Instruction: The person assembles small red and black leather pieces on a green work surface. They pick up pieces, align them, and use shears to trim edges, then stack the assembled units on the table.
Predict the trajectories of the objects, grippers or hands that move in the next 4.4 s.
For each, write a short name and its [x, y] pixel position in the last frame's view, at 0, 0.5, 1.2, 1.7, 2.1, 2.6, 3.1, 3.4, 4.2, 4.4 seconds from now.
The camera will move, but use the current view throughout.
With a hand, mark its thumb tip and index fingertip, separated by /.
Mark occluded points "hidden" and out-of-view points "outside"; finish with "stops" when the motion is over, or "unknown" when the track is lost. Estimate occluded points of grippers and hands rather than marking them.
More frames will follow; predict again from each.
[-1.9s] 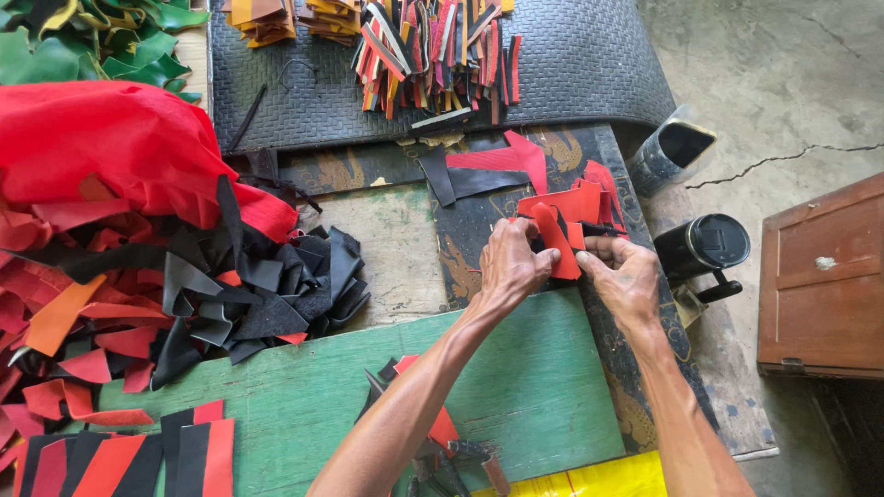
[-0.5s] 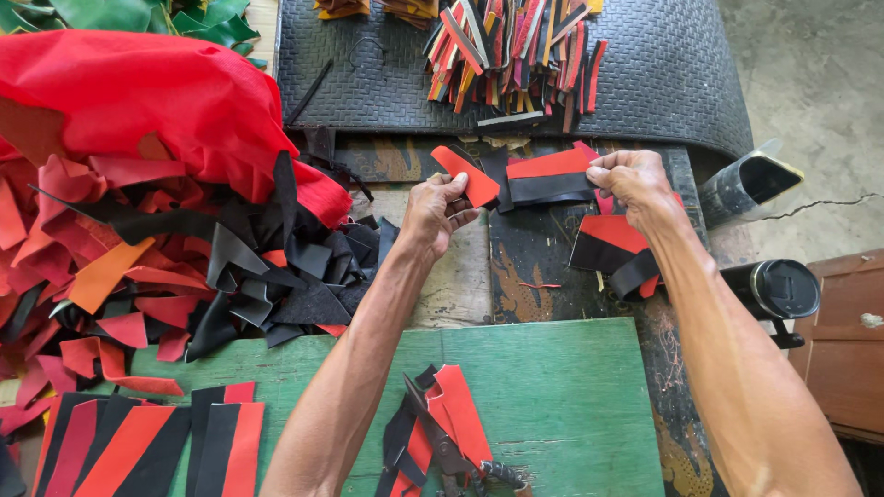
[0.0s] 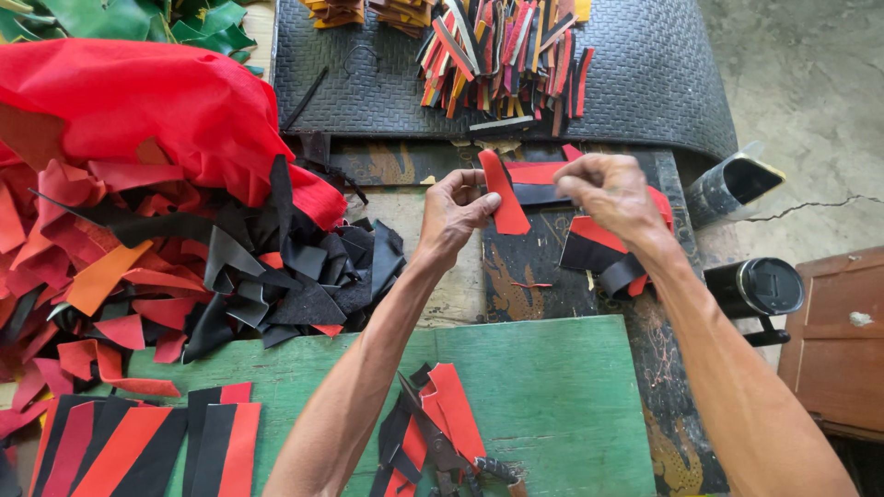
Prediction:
orange-red rounded leather piece: [504, 193] [601, 134] [579, 166] [609, 147] [620, 162] [621, 168] [575, 164] [625, 139] [610, 154] [610, 155]
small black leather piece: hidden [506, 193] [484, 203] [473, 205] [483, 204] [487, 195] [531, 163] [586, 151] [582, 177] [582, 178]
left hand: [497, 195]/[490, 178] [500, 194]/[493, 180] [476, 197]/[471, 184] [469, 196]/[469, 181] [474, 195]/[472, 189] [478, 187]/[475, 177] [544, 183]/[543, 148] [530, 182]/[533, 162] [535, 225]/[541, 209] [533, 228]/[542, 211]
right hand: [563, 183]/[559, 178] [610, 164]/[614, 150] [601, 177]/[599, 167] [629, 143]/[620, 115] [618, 141]/[617, 122] [617, 146]/[615, 127] [552, 186]/[552, 165] [598, 148]/[599, 137] [602, 174]/[602, 163] [600, 174]/[600, 163]

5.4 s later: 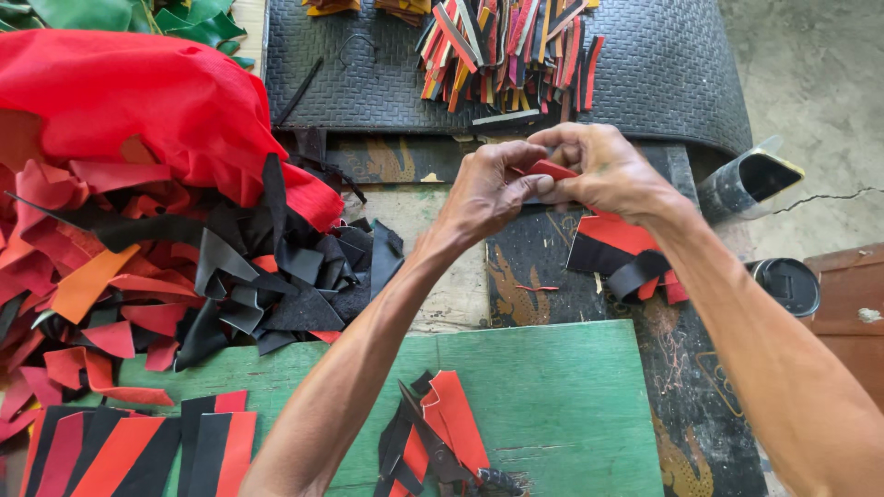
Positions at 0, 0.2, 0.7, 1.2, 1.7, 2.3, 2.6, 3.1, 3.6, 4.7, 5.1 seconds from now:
orange-red rounded leather piece: [551, 171] [540, 175] [526, 189] [492, 179] [499, 173] [515, 168] [537, 167] stops
wide red and black leather pair: [610, 243] [610, 243] [610, 243] [610, 243] [610, 243] [610, 243] [610, 243] [610, 243] [642, 245] [612, 227] [567, 177]
long black leather strip: [637, 273] [637, 273] [637, 273] [637, 273] [637, 273] [637, 273] [637, 273] [637, 273] [652, 277] [637, 266] [652, 260]
thin red leather strip: hidden hidden hidden hidden hidden hidden hidden hidden [658, 291] [634, 279] [661, 245]
left hand: [544, 178]/[543, 149] [515, 168]/[516, 159] [505, 211]/[518, 197] [481, 194]/[477, 182] [495, 195]/[490, 172] [509, 197]/[503, 167] [524, 199]/[520, 182] [582, 242]/[575, 221] [590, 239]/[586, 228] [553, 221]/[553, 217] [523, 172]/[516, 166]
right hand: [538, 188]/[529, 155] [543, 192]/[542, 182] [530, 152]/[537, 160] [526, 197]/[519, 179] [522, 206]/[515, 184] [533, 196]/[526, 177] [720, 177]/[717, 167] [662, 273]/[695, 237] [655, 259]/[692, 218] [648, 236]/[673, 206] [661, 237]/[688, 209]

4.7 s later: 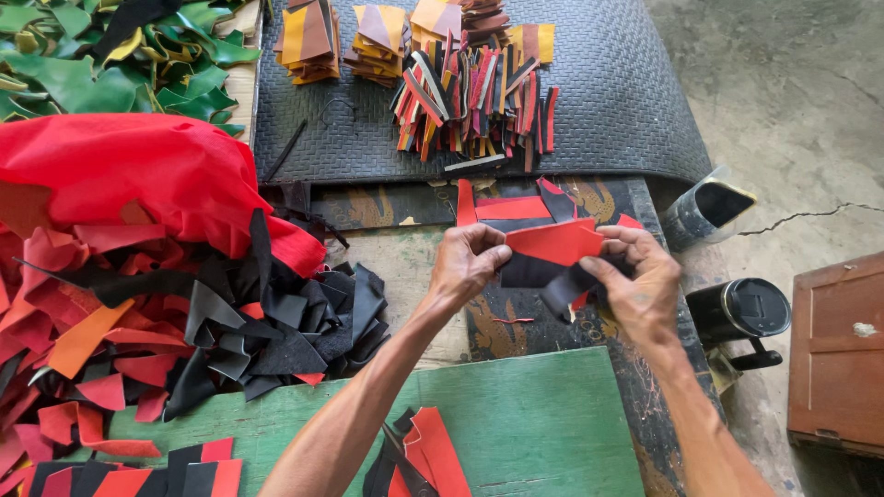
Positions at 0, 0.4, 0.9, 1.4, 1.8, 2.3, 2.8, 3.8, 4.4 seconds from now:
wide red and black leather pair: [550, 253] [512, 208] [510, 211] [514, 211] [510, 215] [488, 224] stops
long black leather strip: [570, 287] [587, 280] [584, 275] [588, 276] [585, 277] [565, 294] [523, 338] [547, 318] [563, 327]
thin red leather strip: [581, 298] [605, 263] [589, 270] [590, 272] [589, 271] [575, 277] [548, 358] [558, 335] hidden
left hand: [505, 250]/[506, 246] [476, 205]/[469, 201] [478, 209]/[471, 204] [479, 213]/[474, 208] [475, 209]/[468, 209] [547, 314]/[543, 287] [507, 311]/[503, 278] [531, 341]/[532, 273] [545, 345]/[554, 311]
right hand: [588, 257]/[607, 227] [602, 256]/[624, 229] [593, 268]/[607, 235] [595, 271]/[608, 236] [592, 272]/[606, 236] [577, 280]/[585, 243] [547, 364]/[543, 327] [567, 285]/[569, 261] [569, 276]/[572, 266]

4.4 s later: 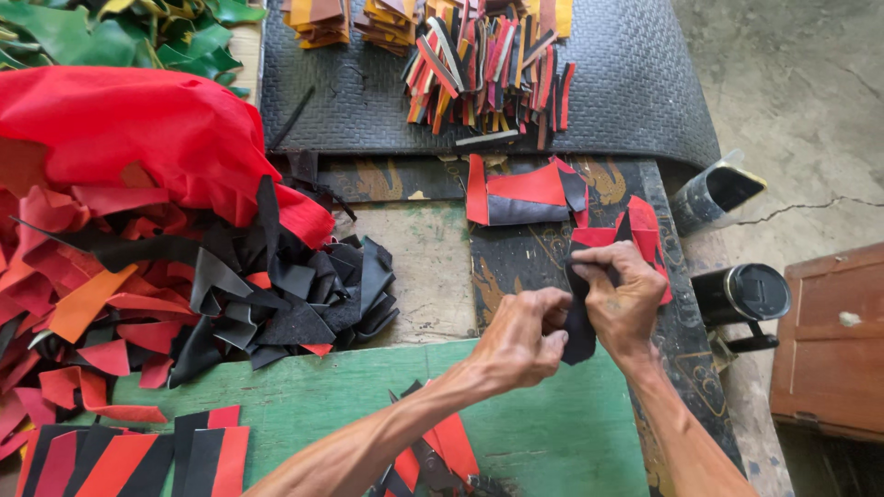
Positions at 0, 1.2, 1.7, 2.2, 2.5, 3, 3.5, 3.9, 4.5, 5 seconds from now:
long black leather strip: [580, 311] [569, 200] [561, 226] [588, 214] [595, 219] [549, 211] [520, 186] [546, 219] [548, 229] [564, 230]
thin red leather strip: hidden [535, 153] [570, 181] [572, 163] [581, 166] [537, 166] [504, 147] [518, 155] [539, 167] [561, 195]
crimson and black leather pair: [594, 240] [594, 240] [594, 240] [594, 240] [594, 240] [582, 255] [594, 283] stops
black triangular leather piece: [624, 229] [624, 229] [624, 229] [624, 229] [624, 229] [610, 261] [622, 291] [620, 300] stops
bunch of red and black leather scraps: [648, 246] [648, 246] [648, 246] [648, 246] [648, 246] [639, 279] [650, 309] [643, 291] stops
left hand: [558, 330]/[568, 297] [547, 153]/[544, 176] [555, 222]/[563, 207] [590, 205]/[584, 176] [584, 200]/[587, 184] [543, 191]/[537, 180] [511, 170]/[506, 164] [538, 202]/[532, 198] [542, 199]/[538, 191] [539, 220]/[549, 210]
right hand: [584, 263]/[588, 253] [576, 206]/[567, 160] [592, 189]/[571, 189] [590, 193]/[589, 186] [596, 189]/[595, 173] [586, 254]/[600, 207] [601, 288]/[617, 241] [610, 234]/[614, 223] [555, 256]/[550, 214] [586, 209]/[570, 212]

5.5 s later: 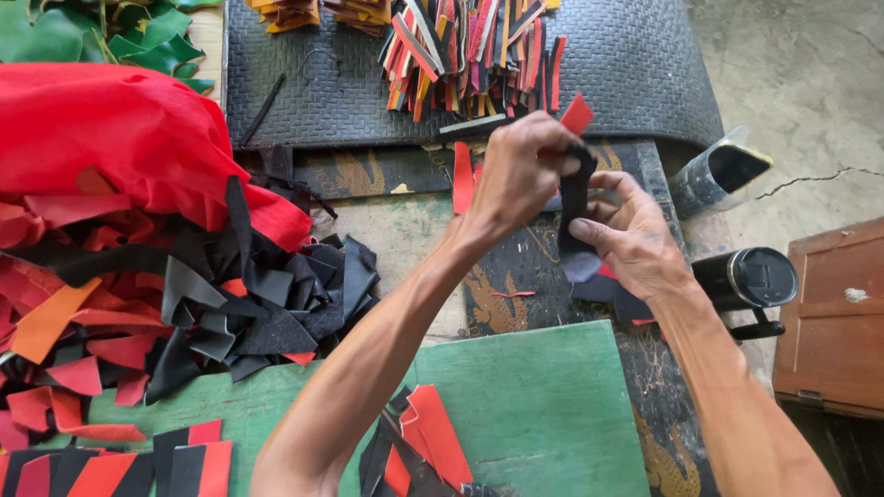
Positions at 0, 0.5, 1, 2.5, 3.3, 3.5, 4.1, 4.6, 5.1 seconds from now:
long black leather strip: [576, 210] [563, 186] [558, 177] [552, 169] [561, 165] stops
thin red leather strip: [573, 119] [546, 92] [508, 91] [454, 202] [472, 208] stops
crimson and black leather pair: [595, 286] [595, 286] [595, 286] [595, 286] [595, 286] [595, 286] [595, 286] [609, 280] [639, 282]
black triangular leather piece: [630, 304] [630, 304] [630, 304] [630, 304] [630, 304] [630, 304] [630, 304] [640, 288] [771, 280]
orange-red tapered leather piece: hidden [652, 300] [652, 300] [652, 300] [652, 300] [652, 300] [647, 291] [643, 282] [783, 252]
left hand: [564, 170]/[574, 156] [542, 127]/[545, 124] [494, 128]/[507, 125] [453, 195]/[450, 190] [448, 181]/[444, 177] [460, 194]/[461, 186] [581, 288]/[578, 265] [592, 276]/[583, 260] [592, 264]/[597, 252]
right hand: [579, 226]/[586, 189] [576, 204]/[570, 180] [562, 205]/[559, 177] [557, 179]/[561, 178] [645, 179]/[638, 167] [667, 206]/[664, 198] [651, 299]/[667, 282] [631, 304]/[654, 295] [744, 284]/[758, 270]

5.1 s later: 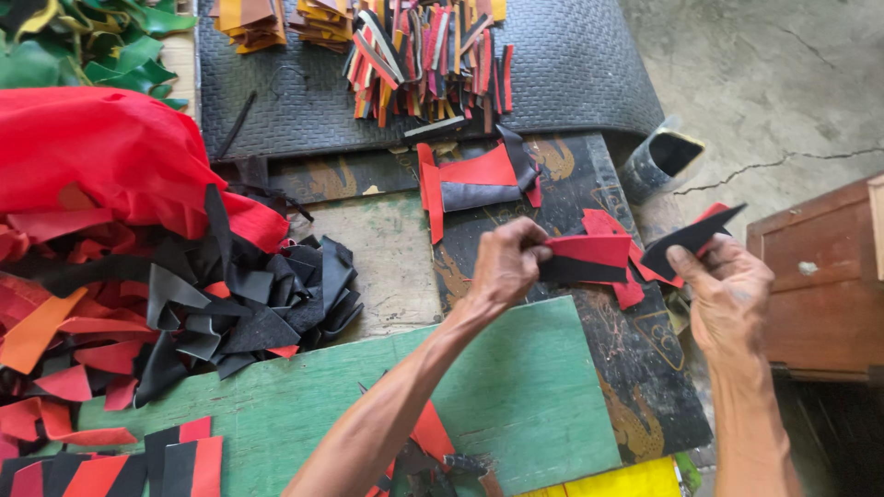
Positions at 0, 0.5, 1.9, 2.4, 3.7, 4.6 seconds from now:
crimson and black leather pair: [584, 258] [475, 168] [473, 178] stops
black triangular leather piece: [687, 242] [563, 207] [485, 251] [466, 239] [421, 203] [412, 199]
orange-red tapered leather piece: [706, 221] [554, 188] [495, 253] [543, 213] [510, 181] [510, 147]
left hand: [542, 245]/[546, 234] [442, 166]/[435, 156] [493, 255]/[487, 238] [458, 234]/[457, 225] [409, 197]/[402, 185] [473, 230]/[483, 199]
right hand: [674, 252]/[685, 239] [565, 220]/[569, 202] [511, 250]/[521, 219] [556, 229]/[565, 207] [519, 198]/[522, 177] [521, 149]/[529, 138]

